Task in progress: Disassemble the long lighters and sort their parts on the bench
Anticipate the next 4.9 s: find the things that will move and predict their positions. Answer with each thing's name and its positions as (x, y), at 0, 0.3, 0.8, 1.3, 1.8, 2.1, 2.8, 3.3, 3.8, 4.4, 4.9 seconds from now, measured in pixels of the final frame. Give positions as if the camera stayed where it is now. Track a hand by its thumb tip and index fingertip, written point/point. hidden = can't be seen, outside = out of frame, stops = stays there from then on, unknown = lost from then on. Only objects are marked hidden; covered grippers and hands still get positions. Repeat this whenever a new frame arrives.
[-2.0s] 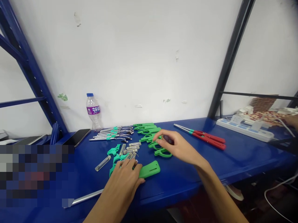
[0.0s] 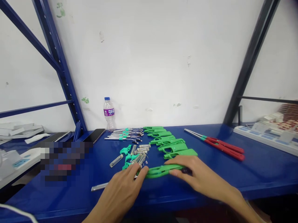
small purple-handled screwdriver: (186, 170) (176, 178) (179, 178) (197, 166) (196, 178) (196, 184) (189, 176) (186, 178) (167, 154) (140, 147) (150, 151)
green lighter body shell: (161, 173) (155, 181) (157, 185) (160, 183) (161, 182) (159, 180) (159, 176) (156, 175) (157, 177) (156, 178) (157, 180)
green lighter cover half: (161, 169) (156, 176) (157, 176) (176, 156) (207, 155) stops
metal lighter nozzle tube: (103, 186) (100, 194) (98, 198) (98, 198) (99, 197) (97, 200) stops
clear lighter fuel tank: hidden hidden hidden (169, 177) (169, 176) (167, 173) (166, 171) (164, 170) (165, 171) (164, 171) (165, 174)
left hand: (134, 175)/(146, 169) (135, 180)/(144, 177) (137, 184)/(140, 170) (139, 184)/(143, 182) (141, 189)/(143, 183) (141, 189)/(142, 181) (139, 187)/(141, 177) (137, 185)/(139, 176) (139, 184)/(141, 181) stops
right hand: (169, 170)/(164, 164) (163, 177)/(159, 172) (164, 179)/(163, 174) (181, 160)/(179, 155) (209, 154)/(215, 155) (187, 182)/(187, 186) (177, 177)/(176, 175) (176, 177)/(177, 182) (158, 158)/(160, 159) (135, 154)/(138, 153) (150, 143)/(146, 151)

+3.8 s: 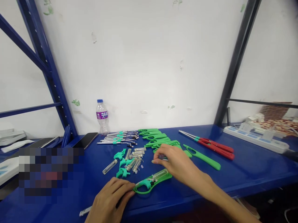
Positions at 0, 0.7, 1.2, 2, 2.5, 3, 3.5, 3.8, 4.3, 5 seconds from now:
small purple-handled screwdriver: (163, 157) (135, 150) (145, 154) (179, 166) stops
green lighter body shell: (153, 181) (152, 182) (153, 184) (156, 184) (160, 189) (160, 189) (156, 188) (157, 188) (162, 187) (162, 188)
teal lighter trigger: (145, 184) (144, 184) (144, 187) (148, 183) (152, 187) (152, 186) (136, 182) (127, 179) (111, 174) (111, 174)
metal lighter nozzle tube: (87, 211) (85, 212) (86, 211) (95, 205) (107, 188) (109, 185) (113, 186) stops
clear lighter fuel tank: (161, 175) (160, 175) (161, 177) (164, 176) (169, 184) (169, 184) (167, 183) (166, 183) (164, 179) (162, 178)
left hand: (134, 190)/(137, 186) (133, 190)/(137, 187) (134, 191)/(138, 187) (136, 186)/(141, 179) (143, 182)/(146, 184) (144, 180)/(144, 186) (103, 170)/(103, 174) (123, 174)/(126, 173) (154, 178)/(159, 180) (147, 178)/(159, 179)
right hand: (154, 162)/(156, 163) (130, 157)/(133, 157) (146, 147)/(141, 155) (171, 179)/(168, 177) (162, 187)/(161, 189) (162, 187)/(161, 190) (162, 186)/(161, 189) (167, 178)/(163, 178) (166, 178)/(161, 179) (170, 178)/(160, 175)

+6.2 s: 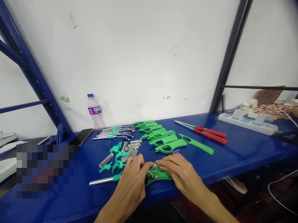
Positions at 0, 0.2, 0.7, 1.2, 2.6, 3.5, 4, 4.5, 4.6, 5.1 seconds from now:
green lighter body shell: (156, 176) (157, 175) (158, 177) (157, 178) (152, 181) (151, 183) (150, 182) (150, 182) (150, 182) (159, 177)
metal lighter nozzle tube: (107, 180) (107, 180) (107, 180) (107, 180) (112, 182) (97, 165) (110, 136) (107, 140) stops
clear lighter fuel tank: (156, 165) (161, 162) (158, 167) (157, 168) (157, 172) (156, 172) (155, 171) (155, 171) (156, 171) (162, 166)
left hand: (140, 171)/(153, 165) (139, 171)/(155, 161) (150, 168)/(153, 171) (148, 167)/(154, 172) (124, 185)/(134, 174) (104, 162)/(113, 153) (109, 138)/(112, 138) (115, 139)/(117, 136) (116, 138)/(120, 137) (154, 177)/(161, 166)
right hand: (165, 166)/(155, 165) (167, 163)/(159, 160) (166, 168)/(156, 165) (165, 168)/(155, 165) (162, 171)/(155, 170) (162, 171)/(154, 171) (162, 172)/(153, 171) (161, 172)/(153, 171) (161, 172)/(153, 170) (164, 167)/(157, 158)

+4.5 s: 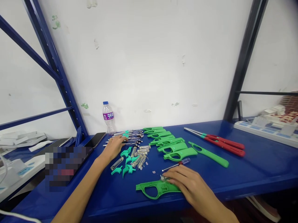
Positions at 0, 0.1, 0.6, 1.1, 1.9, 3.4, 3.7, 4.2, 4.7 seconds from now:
green lighter body shell: (159, 188) (160, 189) (169, 185) (164, 188) (160, 186) (158, 189) (159, 188) (170, 190) (213, 178)
green lighter cover half: (209, 154) (209, 154) (209, 154) (209, 154) (209, 154) (159, 185) (159, 185) (171, 187) (214, 174)
clear lighter fuel tank: (164, 178) (165, 178) (171, 174) (154, 163) (151, 165) stops
left hand: (126, 143)/(127, 141) (127, 142)/(130, 142) (163, 184)/(170, 174) (147, 165)/(150, 164) (142, 169)/(144, 168) (140, 189)/(144, 186) (139, 188)/(144, 187) (149, 187)/(154, 179) (170, 185)/(175, 180)
right hand: (170, 180)/(162, 178) (170, 180)/(162, 177) (173, 175)/(166, 165) (181, 165)/(176, 163) (167, 190)/(164, 180) (176, 187)/(168, 175) (175, 188)/(169, 184) (186, 190)/(182, 183) (227, 178)/(222, 171)

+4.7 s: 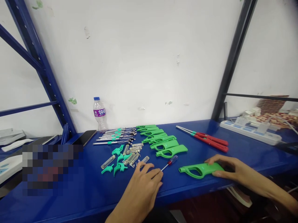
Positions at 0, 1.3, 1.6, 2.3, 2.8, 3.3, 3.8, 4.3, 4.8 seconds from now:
small purple-handled screwdriver: (169, 164) (146, 167) stops
green lighter body shell: (201, 172) (179, 160) stops
green lighter cover half: (202, 169) (179, 158) stops
red long lighter: (208, 141) (209, 142) (208, 136) (155, 147) (156, 150) (153, 156) (147, 165) (147, 181) (145, 183)
left hand: (161, 181)/(166, 176) (123, 172)/(136, 167) (121, 159)/(130, 158) (132, 159)/(135, 149) (140, 167)/(140, 183) (136, 165)/(139, 167) (134, 168)/(136, 175) (138, 181)/(143, 180) (133, 185)/(134, 187)
right hand: (212, 172)/(208, 166) (215, 144)/(214, 141) (217, 138)/(214, 135) (176, 139)/(173, 135) (178, 133)/(175, 129) (172, 144)/(168, 142) (148, 180)/(144, 162) (150, 192)/(145, 177) (148, 191)/(144, 180)

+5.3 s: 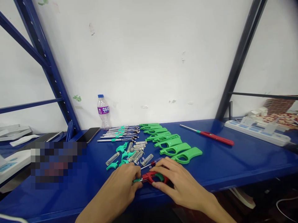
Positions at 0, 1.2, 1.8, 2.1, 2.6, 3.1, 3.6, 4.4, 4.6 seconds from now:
small purple-handled screwdriver: (152, 164) (152, 164) (152, 160) (164, 141) (182, 149) (173, 154) (170, 158) (169, 156) (170, 155)
red long lighter: (151, 178) (145, 179) (150, 177) (146, 174) (146, 175) (148, 180) (149, 178) stops
left hand: (137, 183)/(138, 183) (126, 183)/(133, 175) (141, 183)/(146, 174) (134, 176)/(143, 173) (132, 171)/(141, 169) (137, 172)/(144, 174) (148, 184)/(148, 175) stops
right hand: (154, 185)/(149, 175) (157, 160)/(151, 155) (159, 157)/(158, 159) (169, 139)/(168, 140) (176, 140)/(175, 138) (167, 150)/(165, 147) (165, 155)/(162, 155) (170, 145)/(165, 148) (171, 150)/(168, 151)

